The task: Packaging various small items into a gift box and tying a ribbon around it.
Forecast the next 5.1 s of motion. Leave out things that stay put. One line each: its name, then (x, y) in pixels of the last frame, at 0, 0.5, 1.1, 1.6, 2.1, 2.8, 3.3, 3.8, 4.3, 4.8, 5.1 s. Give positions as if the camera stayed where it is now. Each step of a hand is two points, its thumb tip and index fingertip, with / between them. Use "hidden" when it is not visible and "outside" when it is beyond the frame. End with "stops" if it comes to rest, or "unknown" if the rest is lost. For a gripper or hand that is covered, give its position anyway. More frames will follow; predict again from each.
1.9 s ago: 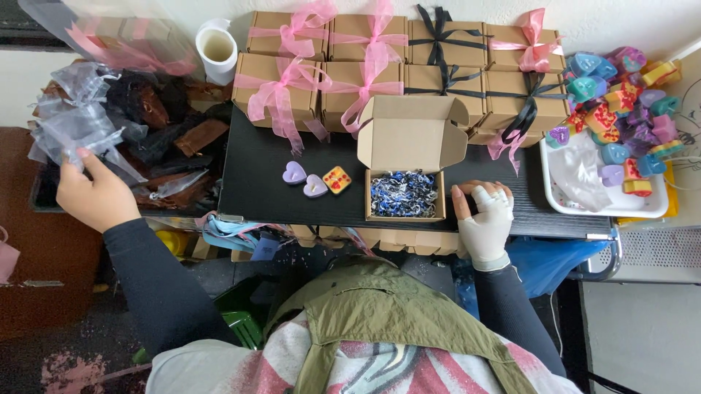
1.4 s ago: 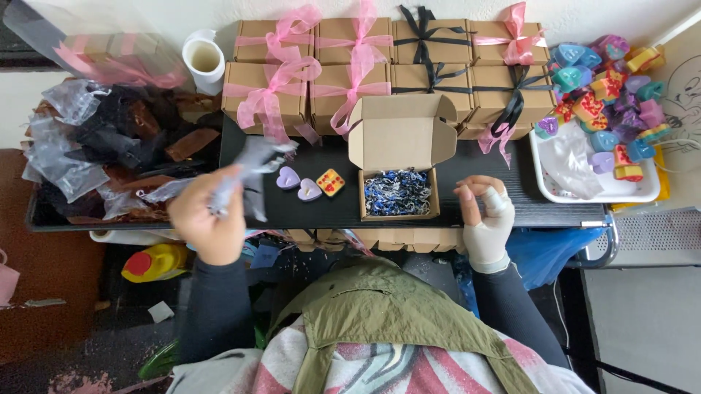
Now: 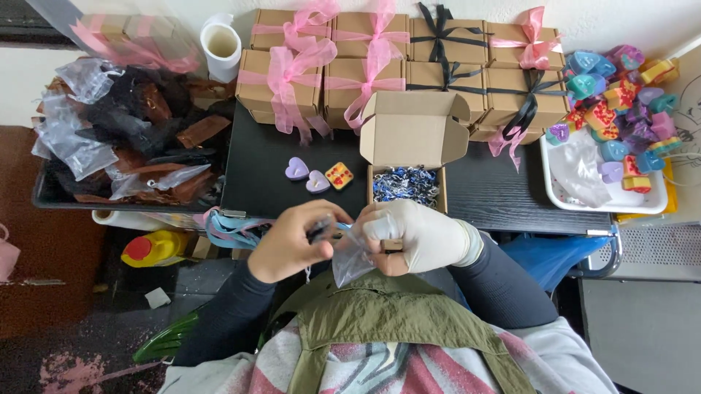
purple heart candle: (318, 182) (318, 182) (319, 175) (396, 212) (381, 240) (366, 231) (386, 259) (383, 256) (389, 245) (405, 250) (414, 233)
sheer gray organza pouch: (350, 254) (309, 230) (294, 220) (344, 224) (366, 235) (366, 228) (390, 253) (384, 249) (389, 245) (407, 247) (415, 229)
left hand: (330, 248)/(332, 230) (330, 255)/(325, 241) (306, 233)/(294, 219) (347, 217)/(339, 207) (371, 241)/(368, 217) (387, 252)/(378, 224) (382, 229)/(392, 237) (374, 219)/(377, 234) (346, 199)/(375, 205) (402, 265)/(406, 252) (407, 250)/(394, 242)
right hand: (369, 257)/(384, 247) (325, 209)/(324, 178) (324, 186)/(312, 153) (393, 239)/(390, 200) (387, 255)/(385, 219) (378, 254)/(391, 237) (415, 248)/(420, 242) (397, 245)/(407, 241) (436, 257)/(441, 253) (456, 229)/(455, 219) (412, 240)/(412, 208)

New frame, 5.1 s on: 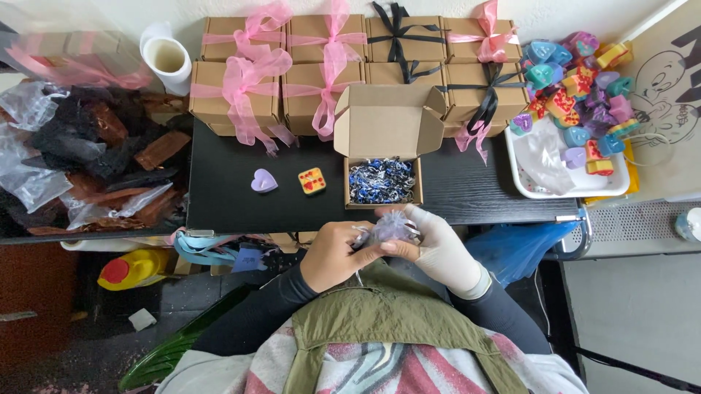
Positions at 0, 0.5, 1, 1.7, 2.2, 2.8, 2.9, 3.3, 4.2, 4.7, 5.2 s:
purple heart candle: (392, 233) (406, 185) (403, 191) (404, 190) stops
purple heart candle: (264, 181) (264, 181) (264, 181) (266, 180) (348, 224) (396, 234) (382, 240) (405, 223) (394, 233) (414, 241) (406, 240)
sheer gray organza pouch: (392, 230) (408, 178) (399, 185) (403, 182) (408, 185) stops
sheer gray organza pouch: hidden (349, 220) (348, 221) (260, 196) (325, 232) (351, 225) (355, 227) (375, 236) (364, 224) (382, 284) (380, 290)
left hand: (387, 250)/(374, 244) (364, 214)/(360, 203) (360, 213)/(359, 206) (284, 194)/(255, 168) (350, 241)/(351, 197) (379, 242)/(347, 170) (381, 242)/(349, 169) (375, 235)/(366, 226) (361, 234)/(341, 238) (355, 241)/(353, 223) (382, 272)/(381, 248)
right hand: (391, 241)/(388, 208) (404, 185)/(410, 167) (388, 196)/(403, 173) (407, 182)/(417, 177) (393, 225)/(375, 199) (394, 256)/(382, 218) (381, 261)/(369, 224) (404, 242)/(393, 209) (390, 254)/(387, 217) (422, 259)/(397, 227) (413, 256)/(389, 228)

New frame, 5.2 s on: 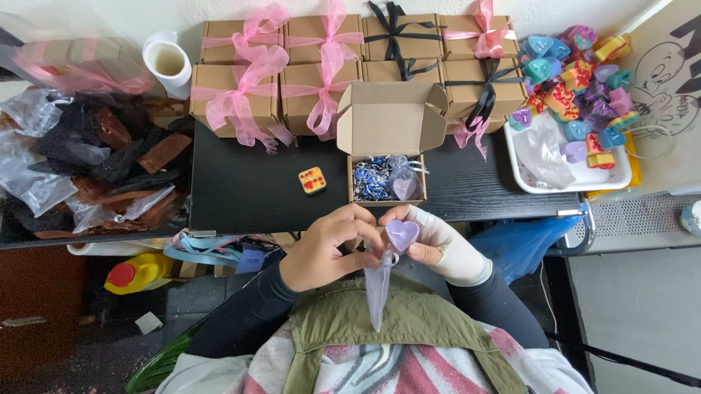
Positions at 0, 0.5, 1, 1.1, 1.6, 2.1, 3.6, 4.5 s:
purple heart candle: (402, 234) (410, 232) (426, 235) (420, 240) (401, 258) (389, 243) (373, 255) (387, 238)
sheer gray organza pouch: (378, 285) (371, 270) (386, 253) (383, 245) (368, 241) (373, 237) (378, 250) (393, 230)
left hand: (379, 267)/(378, 243) (369, 248)/(355, 242) (347, 218)/(343, 203) (357, 235)/(354, 191) (383, 266)/(378, 230) (378, 251)/(376, 222) (361, 213)/(388, 215) (395, 249)/(400, 230)
right hand: (409, 250)/(386, 223) (418, 253)/(396, 219) (420, 264)/(412, 219) (410, 268)/(409, 221) (392, 278)/(393, 240) (385, 263)/(393, 223) (411, 252)/(426, 242) (429, 205)/(438, 191)

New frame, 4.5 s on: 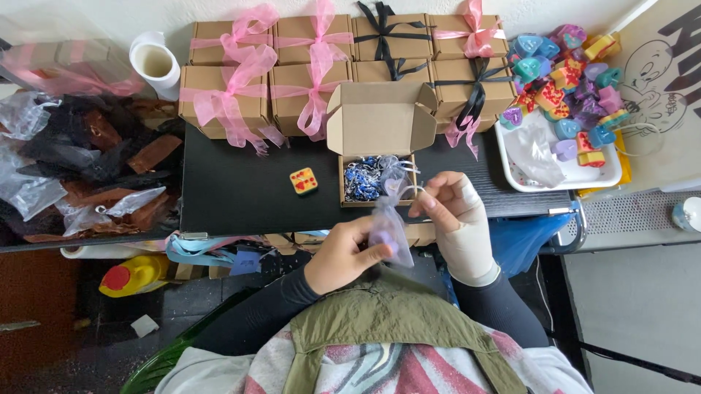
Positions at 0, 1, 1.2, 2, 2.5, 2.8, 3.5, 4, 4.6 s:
purple heart candle: (383, 241) (393, 183) (373, 173) (362, 173) stops
yellow square candle with red hearts: (303, 181) (303, 181) (303, 181) (310, 182) (307, 185) (327, 211) (419, 241) (394, 268) (398, 295)
sheer gray organza pouch: (389, 232) (392, 176) (373, 167) (360, 170) stops
black organza pouch: hidden hidden hidden hidden hidden hidden (376, 243) (361, 233) (362, 258)
left hand: (391, 251)/(396, 232) (369, 212)/(356, 178) (358, 206)/(354, 195) (338, 201)/(319, 173) (317, 198)/(300, 179) (334, 231)/(325, 193) (372, 233)/(361, 195) (375, 255)/(366, 204) (373, 295)/(376, 230)
right hand: (425, 206)/(433, 192) (399, 193)/(399, 170) (382, 179)/(386, 153) (372, 186)/(370, 165) (368, 179)/(368, 168) (378, 211)/(382, 189) (415, 266)/(411, 223) (394, 292)/(380, 247) (412, 321)/(379, 288)

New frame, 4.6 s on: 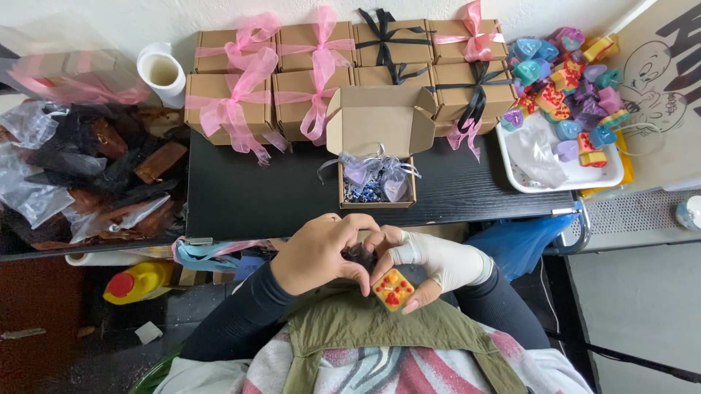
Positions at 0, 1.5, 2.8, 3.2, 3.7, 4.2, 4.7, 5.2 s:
yellow square candle with red hearts: (393, 289) (405, 280) (423, 212) (381, 237) (373, 229) (377, 247) (372, 251) (383, 256)
black organza pouch: (359, 255) (370, 258) (369, 226) (366, 233) (368, 227) (378, 251) (372, 249) (383, 253)
left hand: (371, 292)/(373, 227) (361, 240)/(364, 225) (373, 242)/(371, 208) (373, 251)/(369, 209) (394, 252)/(373, 214) (378, 250)/(392, 231) (362, 221)/(384, 217) (368, 226)/(385, 216)
right hand: (409, 316)/(377, 285) (417, 308)/(388, 274) (405, 246)/(424, 204) (383, 264)/(384, 217) (376, 271)/(378, 219) (387, 259)/(399, 243) (389, 259)/(400, 245) (393, 257)/(404, 246)

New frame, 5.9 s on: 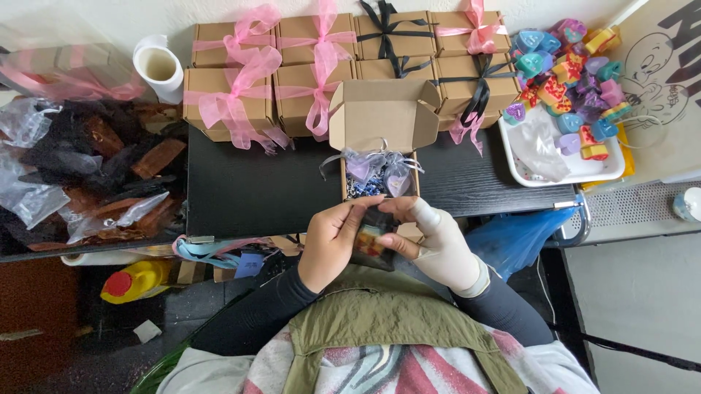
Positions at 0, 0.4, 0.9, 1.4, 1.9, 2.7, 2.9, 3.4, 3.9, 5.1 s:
purple heart candle: (396, 183) (396, 183) (396, 183) (396, 183) (396, 183) (396, 183) (396, 171) (361, 178) (364, 186) (363, 195)
purple heart candle: (358, 167) (358, 167) (358, 167) (358, 167) (358, 167) (380, 165) (385, 165) (351, 171) hidden (357, 176)
yellow square candle with red hearts: (370, 241) (371, 245) (366, 247) (349, 243) (376, 234) (443, 219) (430, 200) (390, 187) hidden (393, 196)
sheer gray organza pouch: (396, 176) (396, 176) (396, 176) (396, 176) (396, 176) (396, 176) (396, 168) (362, 174) (366, 182) (365, 189)
sheer gray organza pouch: (359, 163) (359, 163) (359, 163) (359, 163) (359, 163) (380, 161) (385, 160) (352, 167) (351, 159) (358, 171)
black organza pouch: (375, 240) (374, 236) (370, 237) (357, 240) (384, 231) (455, 214) (442, 194) (391, 177) (392, 180) (394, 191)
left hand: (362, 205)/(378, 200) (358, 203)/(395, 202) (368, 220)/(381, 220) (330, 194)/(357, 190) (361, 191)/(374, 182) (406, 159)/(400, 156) (385, 146)/(379, 143) (345, 147)/(341, 146) (370, 180)/(366, 170) (346, 183)/(344, 177)
right hand: (382, 239)/(388, 208) (385, 228)/(390, 220) (391, 239)/(394, 229) (393, 258)/(404, 256) (380, 253)/(385, 216) (455, 219)/(463, 201) (439, 198)/(451, 174) (385, 182)/(391, 154) (394, 181)/(394, 164) (404, 198)/(421, 184)

